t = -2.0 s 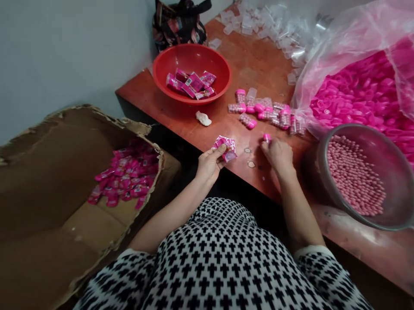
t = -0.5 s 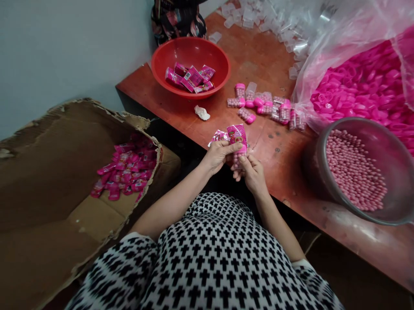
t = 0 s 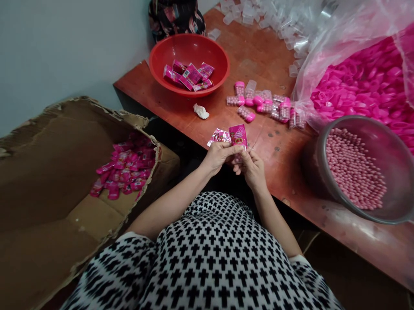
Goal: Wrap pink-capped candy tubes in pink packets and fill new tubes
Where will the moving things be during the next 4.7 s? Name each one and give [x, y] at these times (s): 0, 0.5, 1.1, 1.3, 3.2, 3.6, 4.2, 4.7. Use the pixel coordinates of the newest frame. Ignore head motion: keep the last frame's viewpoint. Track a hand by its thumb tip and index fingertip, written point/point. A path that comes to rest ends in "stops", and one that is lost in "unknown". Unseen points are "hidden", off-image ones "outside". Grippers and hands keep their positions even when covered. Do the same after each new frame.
pink-capped candy tube: [239, 150] [206, 137] hidden hidden hidden hidden hidden hidden
pink printed packet: [238, 138] [205, 134] hidden hidden hidden hidden hidden hidden
pink-capped candy tube: [246, 114] [246, 114] [246, 114] [246, 114] hidden [205, 168] [236, 166] [243, 161]
pink printed packet: hidden hidden hidden [224, 135] hidden [152, 192] [223, 148] [238, 144]
left hand: [246, 147]/[241, 153] [212, 143]/[215, 147] [225, 144]/[228, 139] [226, 144]/[228, 138] unknown
right hand: [242, 151]/[239, 155] [233, 149]/[235, 149] [236, 143]/[236, 146] [232, 139]/[236, 135] unknown

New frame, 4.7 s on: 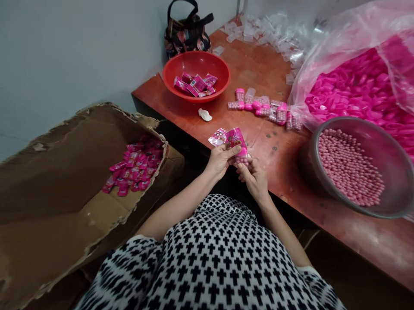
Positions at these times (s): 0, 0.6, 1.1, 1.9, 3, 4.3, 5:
pink-capped candy tube: [241, 157] [235, 154] [234, 147] [168, 131] hidden hidden hidden
pink printed packet: [235, 140] [233, 141] [233, 139] [166, 131] hidden hidden hidden
pink-capped candy tube: [236, 105] [236, 105] [236, 105] [236, 105] [236, 105] [233, 121] [231, 142]
pink printed packet: hidden hidden hidden hidden [229, 140] [209, 139] [207, 134]
left hand: [242, 146]/[240, 147] [238, 148]/[236, 154] [238, 147]/[236, 153] [177, 139]/[192, 137] [211, 117]/[206, 110] [209, 134]/[209, 141] [207, 132]/[209, 136]
right hand: [240, 165]/[241, 163] [234, 160]/[235, 162] [234, 157]/[233, 161] [232, 152]/[234, 152] [232, 137]/[236, 134] [231, 122]/[226, 124] [234, 144]/[233, 146]

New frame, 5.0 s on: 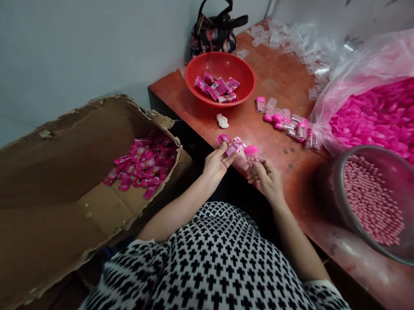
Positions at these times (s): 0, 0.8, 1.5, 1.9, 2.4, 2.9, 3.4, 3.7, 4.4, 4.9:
pink-capped candy tube: [252, 156] [253, 161] [254, 158] [243, 157] hidden hidden hidden hidden hidden hidden
pink printed packet: [226, 144] [246, 142] [251, 146] [240, 153] hidden hidden hidden hidden hidden hidden
pink-capped candy tube: [260, 104] [260, 104] [260, 104] [260, 104] [260, 104] [260, 104] [260, 104] [260, 104] [247, 128] [239, 155]
pink printed packet: hidden hidden hidden hidden hidden [241, 146] [231, 146] [225, 144] [213, 139] [226, 141]
left hand: [227, 142]/[227, 145] [255, 150]/[249, 151] [261, 160]/[253, 165] [252, 165]/[248, 172] [235, 150]/[235, 142] [237, 146]/[241, 143] [237, 145]/[233, 148] [230, 141]/[225, 146] [215, 133]/[214, 136] [228, 136]/[228, 140]
right hand: [256, 160]/[253, 161] [253, 167]/[250, 165] [256, 166]/[252, 167] [246, 162]/[253, 164] [252, 157]/[253, 163] [247, 147]/[253, 142] [245, 143]/[251, 137] [250, 124]/[252, 122] [244, 127]/[247, 130] [240, 158]/[240, 158]

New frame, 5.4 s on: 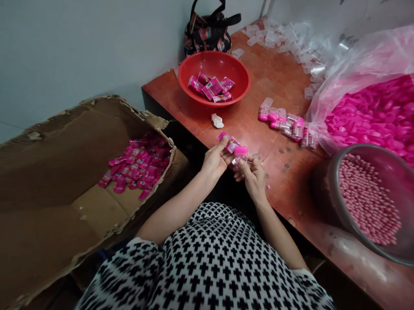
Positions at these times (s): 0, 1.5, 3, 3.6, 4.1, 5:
pink-capped candy tube: [241, 155] [242, 155] [255, 164] [252, 165] [249, 162] [250, 159]
pink printed packet: [228, 142] [240, 136] [235, 148] [244, 146] [249, 145] [250, 151]
left hand: [228, 136]/[228, 140] [245, 142]/[240, 153] [236, 143]/[235, 145] [243, 145]/[241, 147] [250, 145]/[246, 150] [255, 159]/[250, 165]
right hand: [240, 160]/[241, 160] [243, 160]/[242, 161] [258, 165]/[256, 167] [254, 168]/[252, 169] [251, 166]/[249, 167] [254, 166]/[257, 161]

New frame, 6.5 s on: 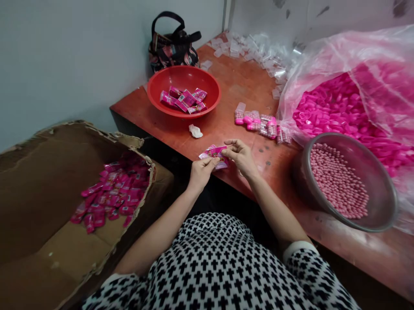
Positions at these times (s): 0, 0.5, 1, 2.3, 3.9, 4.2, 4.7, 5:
pink-capped candy tube: [239, 117] [237, 118] [224, 156] [223, 166] hidden hidden hidden hidden
pink printed packet: [217, 155] [208, 155] [197, 151] [218, 151] hidden hidden hidden hidden
left hand: [221, 159]/[219, 161] [211, 154]/[209, 160] [197, 148]/[198, 151] [225, 160]/[221, 167] [212, 156]/[214, 154] [210, 156]/[212, 154] [210, 156]/[209, 151] [218, 164]/[218, 167]
right hand: [222, 152]/[225, 145] [237, 117]/[232, 117] [220, 156]/[225, 156] [220, 169]/[223, 171] unknown

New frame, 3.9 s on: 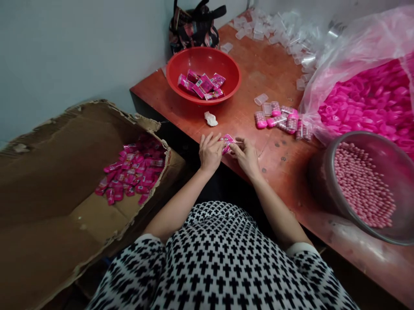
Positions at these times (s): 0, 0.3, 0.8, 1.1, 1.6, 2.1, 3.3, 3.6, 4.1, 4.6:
pink-capped candy tube: [260, 120] [260, 120] [260, 120] [260, 120] [260, 120] [239, 146] [236, 154] [235, 151] [237, 151] [233, 153]
pink printed packet: [228, 143] [228, 144] [225, 147] [228, 150] [219, 145] [209, 139] [230, 137] [229, 137] [233, 138] [229, 141]
left hand: [225, 145]/[228, 144] [223, 145]/[226, 144] [225, 145]/[224, 140] [233, 153]/[231, 157] [222, 143]/[219, 149] [212, 138]/[212, 141] [238, 144]/[235, 152] [239, 144]/[236, 151] [242, 148]/[239, 151] [240, 150]/[238, 153]

